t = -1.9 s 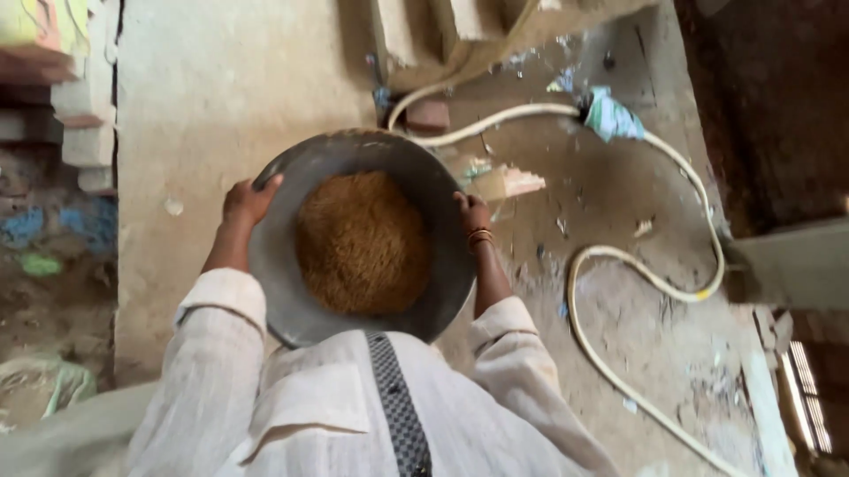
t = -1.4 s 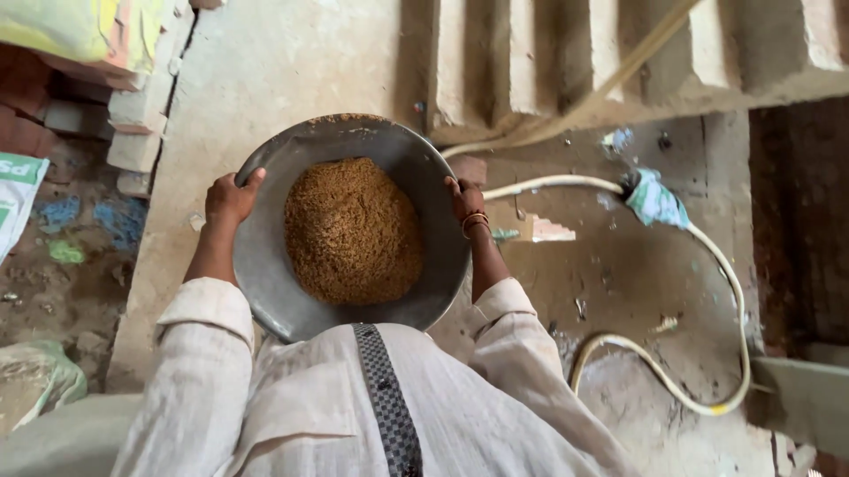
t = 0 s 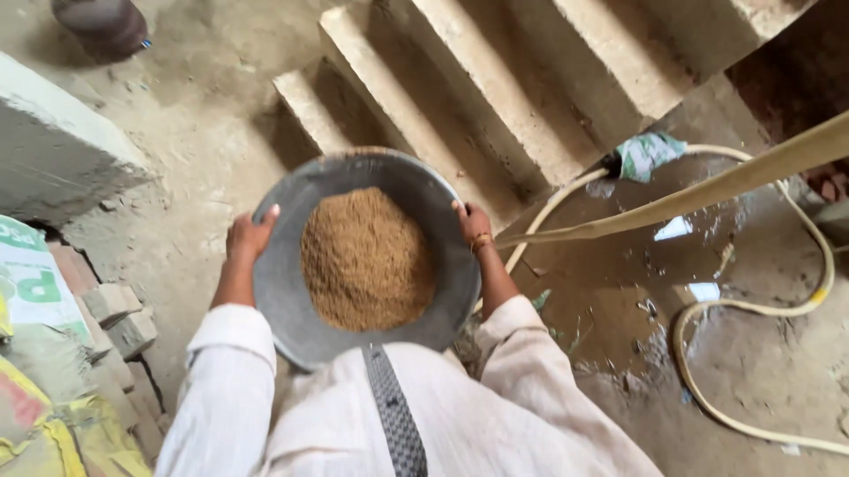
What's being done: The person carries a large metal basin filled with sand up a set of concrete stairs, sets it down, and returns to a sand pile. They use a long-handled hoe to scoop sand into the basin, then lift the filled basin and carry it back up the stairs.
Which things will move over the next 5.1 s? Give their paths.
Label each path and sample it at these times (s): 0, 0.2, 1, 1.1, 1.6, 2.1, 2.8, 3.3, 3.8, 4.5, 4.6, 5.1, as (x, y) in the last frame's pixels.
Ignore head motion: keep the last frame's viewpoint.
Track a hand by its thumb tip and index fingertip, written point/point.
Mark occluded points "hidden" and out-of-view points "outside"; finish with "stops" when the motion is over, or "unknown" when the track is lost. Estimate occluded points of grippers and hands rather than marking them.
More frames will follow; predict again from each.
metal basin filled with sand: (366, 260) (371, 226) (432, 107) (441, 82) outside outside outside outside outside outside outside outside
left hand: (278, 213)/(250, 219) (288, 160)/(270, 171) outside outside outside outside outside outside outside outside outside outside
right hand: (454, 205)/(460, 211) (467, 177)/(474, 186) (544, 105)/(552, 126) (558, 89)/(561, 117) outside/(647, 19) outside/(674, 24) outside outside outside outside outside outside

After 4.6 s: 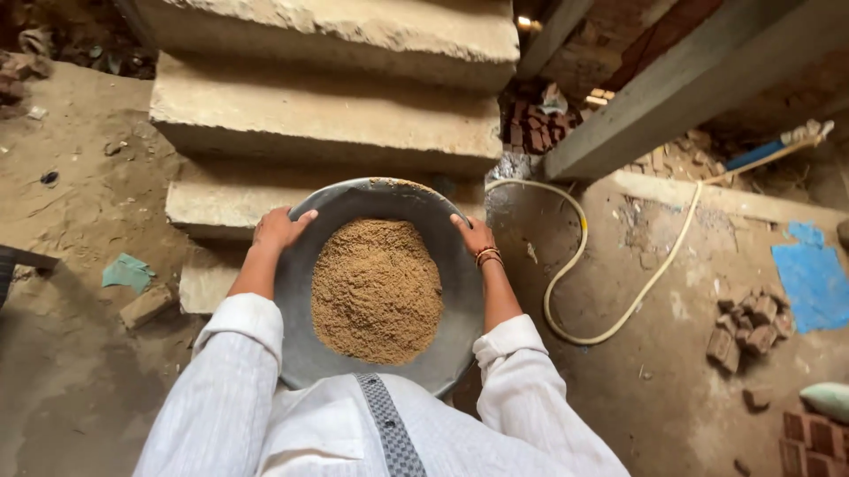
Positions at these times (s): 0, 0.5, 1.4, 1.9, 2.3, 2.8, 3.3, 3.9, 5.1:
metal basin filled with sand: (378, 289) (365, 232) (339, 82) (363, 34) outside outside outside outside outside
left hand: (316, 213)/(293, 210) (295, 153)/(274, 158) outside/(226, 16) outside outside outside outside outside outside
right hand: (451, 216)/(460, 226) (444, 156)/(455, 164) outside/(447, 21) outside/(475, 9) outside outside outside outside outside

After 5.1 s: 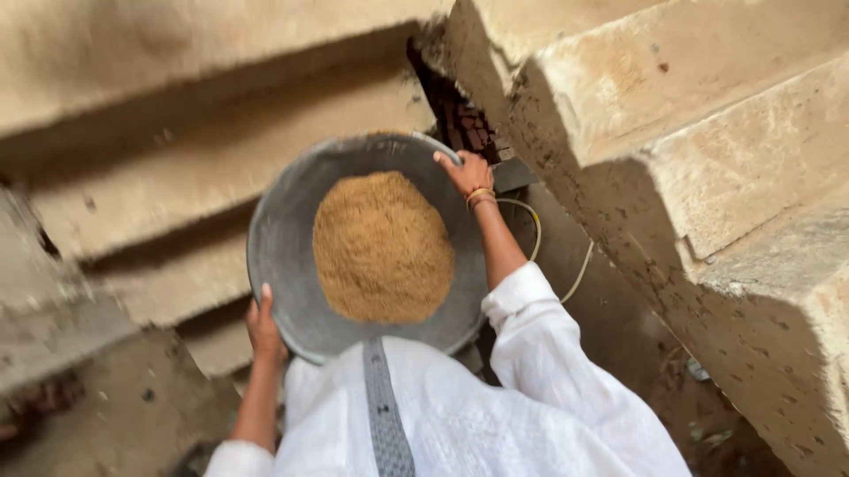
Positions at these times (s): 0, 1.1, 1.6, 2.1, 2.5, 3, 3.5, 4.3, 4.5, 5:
metal basin filled with sand: (373, 248) outside outside (661, 17) outside outside hidden hidden hidden hidden
empty metal basin: hidden (89, 88) (89, 88) (89, 88) (89, 88) (39, 93) (377, 230) outside outside outside
left hand: (268, 294)/(276, 290) outside outside (415, 122)/(399, 156) (98, 117)/(149, 148) (90, 143)/(90, 141) (255, 254)/(259, 249) (478, 405)/(491, 375) outside outside
right hand: (434, 155)/(455, 168) outside (739, 16)/(745, 49) (720, 85)/(788, 69) (594, 170)/(630, 157) (454, 311)/(468, 286) (486, 257)/(505, 239) outside outside outside

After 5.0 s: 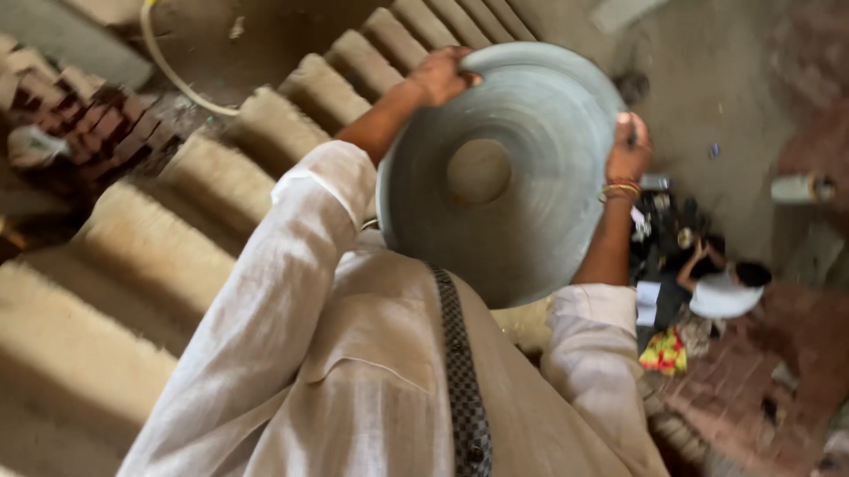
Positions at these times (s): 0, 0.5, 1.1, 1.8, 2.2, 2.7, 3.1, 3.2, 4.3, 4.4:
empty metal basin: (494, 172) (538, 150) (538, 82) (543, 25) (563, 18) (571, 8) outside outside outside outside
left hand: (479, 83)/(476, 64) (534, 58)/(530, 44) (530, 4)/outside outside outside outside outside outside outside outside
right hand: (626, 115)/(632, 114) (662, 113)/(667, 116) (645, 48)/(655, 51) outside (643, 5)/(653, 11) outside/(659, 4) outside outside outside outside

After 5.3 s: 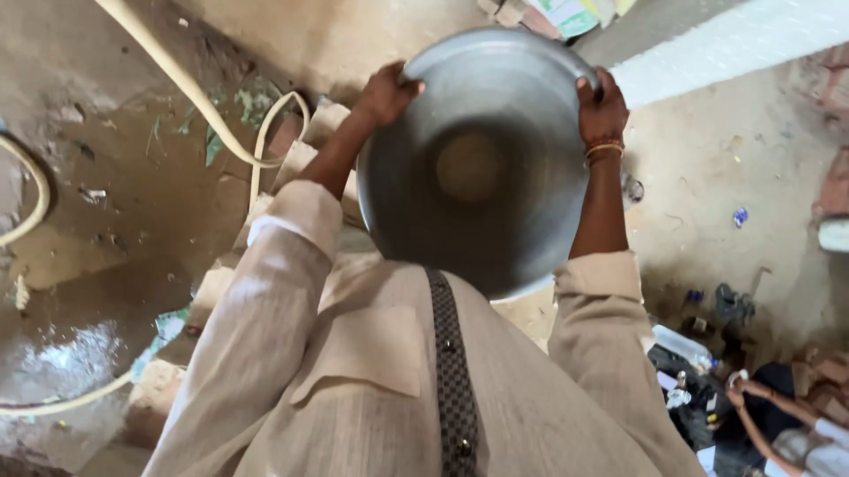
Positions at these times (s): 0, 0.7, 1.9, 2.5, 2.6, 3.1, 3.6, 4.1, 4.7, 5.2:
empty metal basin: (478, 164) (488, 88) outside outside outside outside outside outside outside outside
left hand: (423, 88)/(404, 66) (452, 4)/outside outside outside outside outside outside outside outside outside
right hand: (576, 84)/(596, 73) (581, 7)/(592, 2) outside outside outside outside outside outside outside outside

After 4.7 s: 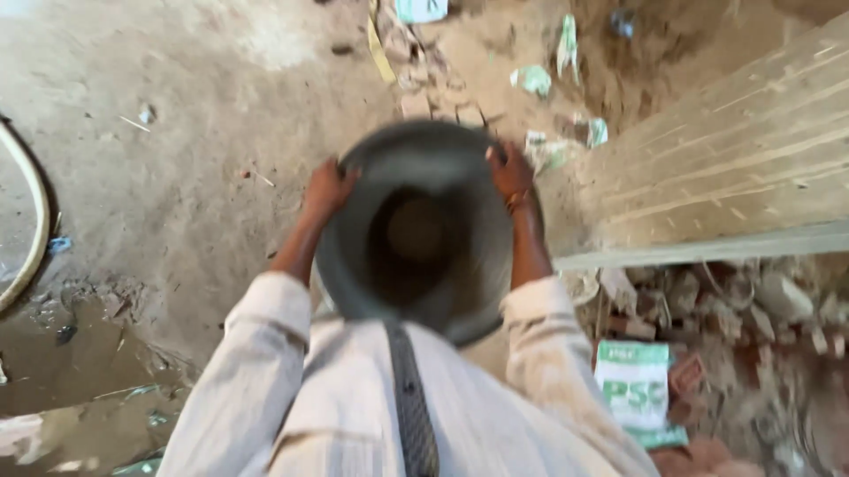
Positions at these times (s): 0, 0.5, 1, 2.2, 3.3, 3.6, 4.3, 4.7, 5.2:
empty metal basin: (418, 232) (447, 181) (464, 123) (579, 78) (596, 35) (622, 50) (695, 89) (735, 102) (719, 111)
left hand: (359, 171)/(343, 169) (392, 90)/(375, 92) (430, 20)/(412, 24) outside outside outside (723, 17)/(714, 23) (767, 28)/(761, 30) (693, 22)/(685, 16)
right hand: (485, 157)/(504, 147) (520, 90)/(535, 79) (550, 21)/(566, 11) outside (656, 56)/(648, 72) (676, 71)/(668, 82) (731, 98)/(727, 108) (751, 121)/(745, 131) (698, 135)/(695, 141)

